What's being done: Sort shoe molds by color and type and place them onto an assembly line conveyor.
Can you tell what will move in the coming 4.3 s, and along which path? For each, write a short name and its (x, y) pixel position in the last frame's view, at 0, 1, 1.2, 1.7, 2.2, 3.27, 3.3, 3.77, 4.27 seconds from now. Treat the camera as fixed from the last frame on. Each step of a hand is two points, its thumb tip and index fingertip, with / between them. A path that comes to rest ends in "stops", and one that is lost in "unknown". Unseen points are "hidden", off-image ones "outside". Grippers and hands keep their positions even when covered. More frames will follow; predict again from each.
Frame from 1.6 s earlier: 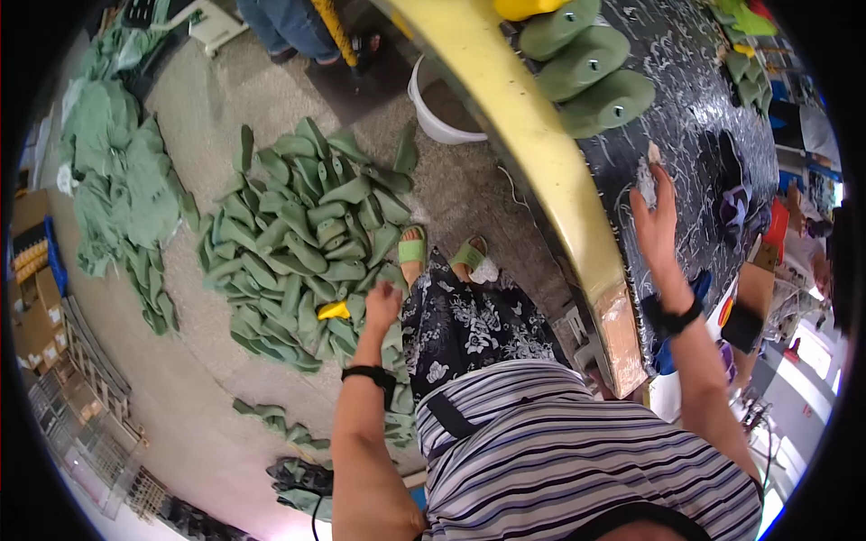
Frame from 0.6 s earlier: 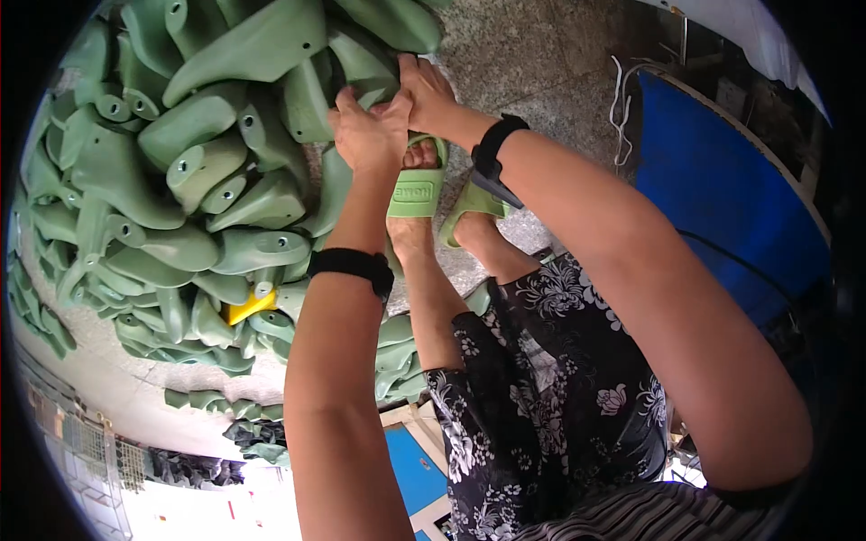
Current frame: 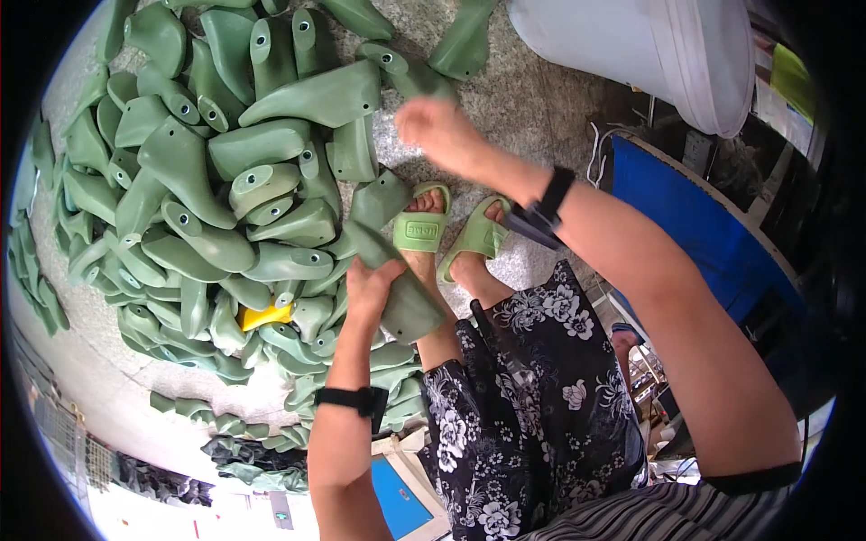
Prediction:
green shoe mold: (395, 284) (374, 344) (381, 397) outside hidden hidden hidden hidden hidden
green shoe mold: (352, 149) (353, 183) (402, 214) hidden (777, 459) (815, 368) stops
blue cloth: (734, 411) (734, 411) (734, 411) (734, 411) (734, 411) (734, 411) (734, 411) (735, 416) (760, 467)
left hand: (400, 264)/(389, 253) (374, 332)/(367, 317) (378, 380)/(365, 357) outside unknown
right hand: (400, 128)/(399, 128) (341, 145)/(345, 146) (406, 222)/(385, 220) outside (784, 444)/(775, 446) (776, 415)/(779, 395) (773, 415)/(775, 397) (738, 417)/(735, 411) (754, 480)/(765, 464)

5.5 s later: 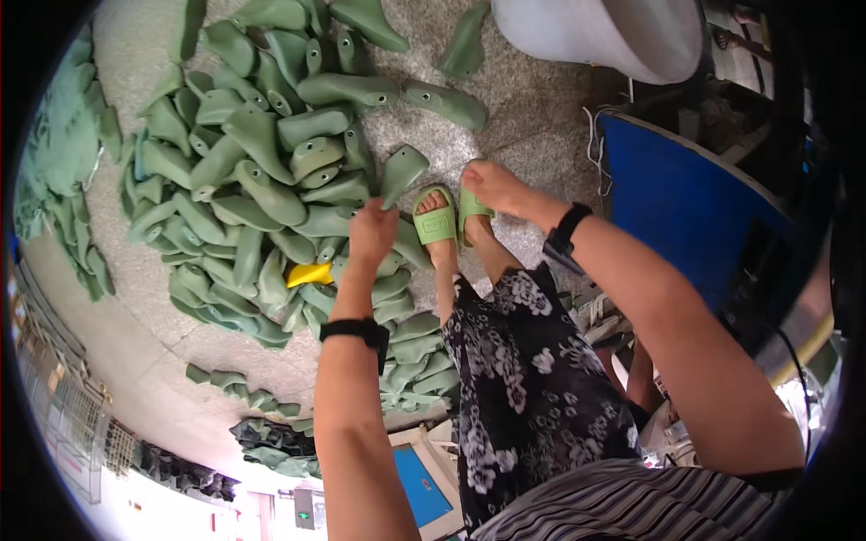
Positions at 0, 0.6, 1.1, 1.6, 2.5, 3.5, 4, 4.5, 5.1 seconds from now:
green shoe mold: (349, 91) (350, 85) (398, 223) (400, 307) (386, 346) (788, 388) (807, 351) stops
green shoe mold: hidden hidden hidden hidden (476, 178) (779, 419) (802, 369) (792, 374) (792, 374)
left hand: (400, 209)/(387, 201) (378, 72)/(376, 89) (412, 247)/(405, 245) (416, 320)/(409, 320) (404, 362)/(390, 354) (774, 408)/(783, 376) (779, 376)/(795, 342) (366, 423)/(363, 416) (423, 227)/(428, 229)
right hand: (466, 177)/(474, 180) (425, 141)/(427, 155) (435, 166)/(432, 149) (404, 166)/(398, 148) (512, 214)/(534, 198) (771, 417)/(768, 395) (794, 361)/(790, 341) (758, 428)/(764, 397) (433, 171)/(432, 164)

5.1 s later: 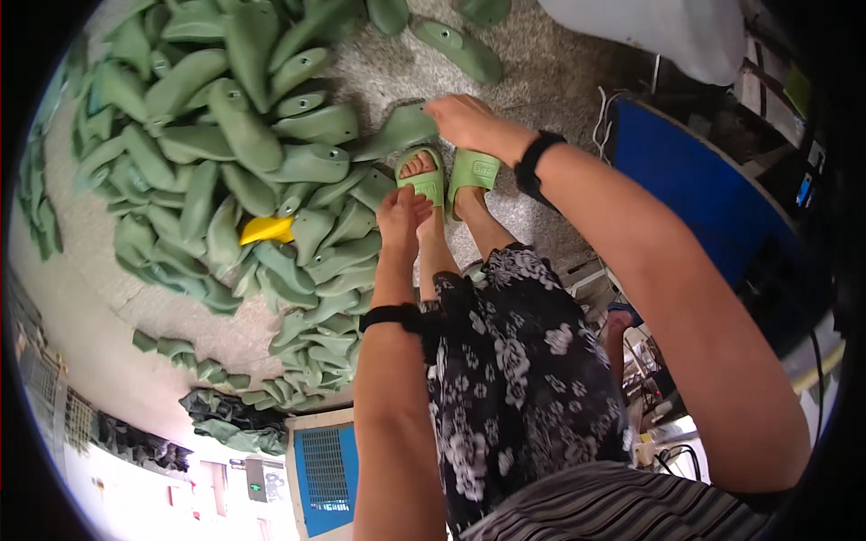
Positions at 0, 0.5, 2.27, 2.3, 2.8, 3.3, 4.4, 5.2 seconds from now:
green shoe mold: (398, 131) (395, 150) hidden hidden hidden hidden hidden hidden
green shoe mold: hidden hidden hidden hidden hidden hidden outside (316, 18)
left hand: (411, 182)/(414, 186) (410, 146)/(391, 161) unknown
right hand: (433, 116)/(430, 110) (428, 180)/(428, 163) unknown

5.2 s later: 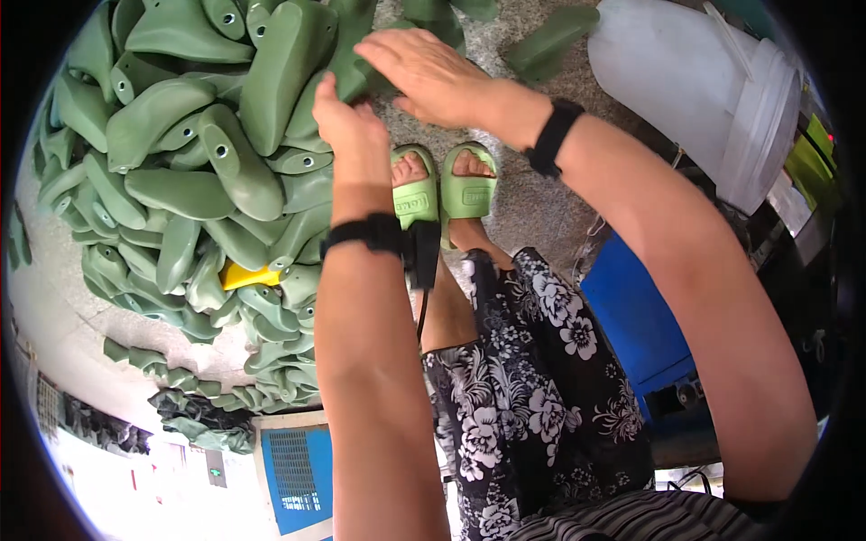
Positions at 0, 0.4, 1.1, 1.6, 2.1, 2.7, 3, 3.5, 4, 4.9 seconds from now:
green shoe mold: (355, 70) (424, 197) (450, 186) (609, 331) hidden (730, 498) (722, 452) (746, 396) (759, 431) (759, 431)
green shoe mold: (156, 119) (156, 119) (178, 103) (241, 287) outside (730, 525) (739, 452) (757, 422) (767, 430) (767, 430)
left hand: (335, 77)/(348, 75) (296, 174)/(293, 196) (183, 139)/(169, 77) (264, 265)/(235, 240) outside (735, 523)/(745, 488) (736, 453)/(743, 428) (730, 432)/(742, 418) (714, 487)/(732, 475) unknown
right hand: (405, 94)/(371, 56) (430, 225)/(426, 175) (448, 208)/(449, 179) (544, 293)/(520, 262) unknown

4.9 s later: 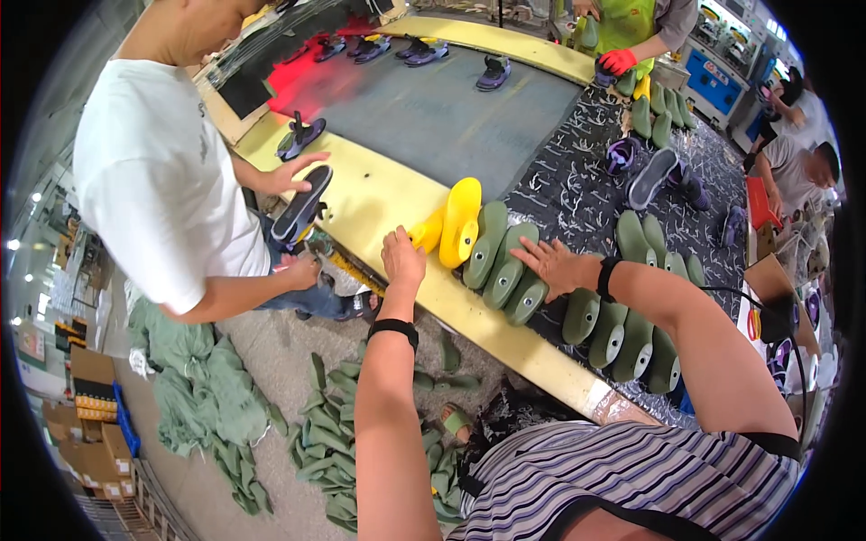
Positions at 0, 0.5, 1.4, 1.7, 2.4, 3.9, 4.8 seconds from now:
green shoe mold: hidden hidden hidden hidden hidden (420, 451) (435, 469)
green shoe mold: hidden hidden hidden hidden hidden (375, 382) (401, 386)
yellow shoe mold: (428, 230) (407, 200) (380, 203) stops
green shoe mold: (486, 243) (486, 243) (484, 235) (437, 220) (421, 215) stops
green shoe mold: (510, 264) (510, 264) (508, 257) (457, 239) (435, 236) stops
green shoe mold: (530, 291) (532, 292) (524, 287) (471, 266) (461, 248) stops
left hand: (422, 253)/(405, 236) (402, 216)/(384, 209) (498, 287)/(487, 264) (439, 268)/(423, 250) (438, 473)/(429, 471) (438, 466)/(435, 474) (453, 483)/(456, 487)
right hand: (551, 302)/(514, 251) (548, 306)/(515, 255) (544, 301)/(506, 252) (492, 282)/(459, 233) (445, 336)/(431, 307) (403, 389)/(402, 388) (405, 392)/(408, 383)

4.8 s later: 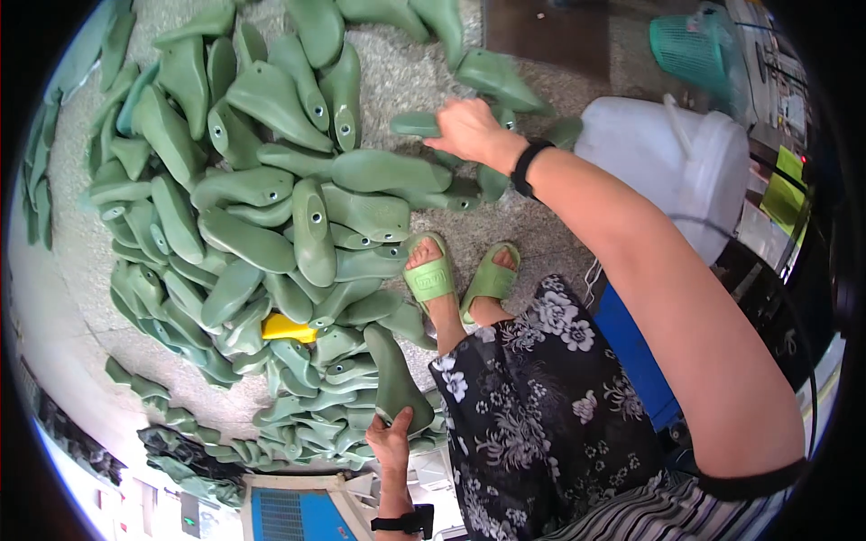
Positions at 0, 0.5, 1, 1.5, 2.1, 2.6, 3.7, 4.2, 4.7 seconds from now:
green shoe mold: (396, 379) outside hidden hidden hidden hidden hidden hidden hidden
green shoe mold: (440, 126) (767, 461) hidden (803, 396) (810, 368) hidden hidden hidden hidden
green shoe mold: (390, 173) (390, 173) (390, 173) (390, 173) (390, 173) (390, 173) (386, 159) (403, 348) (401, 409)
green shoe mold: (365, 212) (365, 212) (365, 212) (365, 212) (365, 212) (365, 212) (365, 212) (365, 212) (418, 243)
left hand: (407, 410)/(399, 410) outside/(482, 535) outside/(733, 535) (804, 400)/(812, 378) (802, 365)/(811, 344) (580, 479)/(580, 467) (426, 231)/(413, 225) (409, 347)/(403, 342) (413, 415)/(396, 399)
right hand: (433, 143)/(451, 132) (764, 465)/(734, 416) unknown

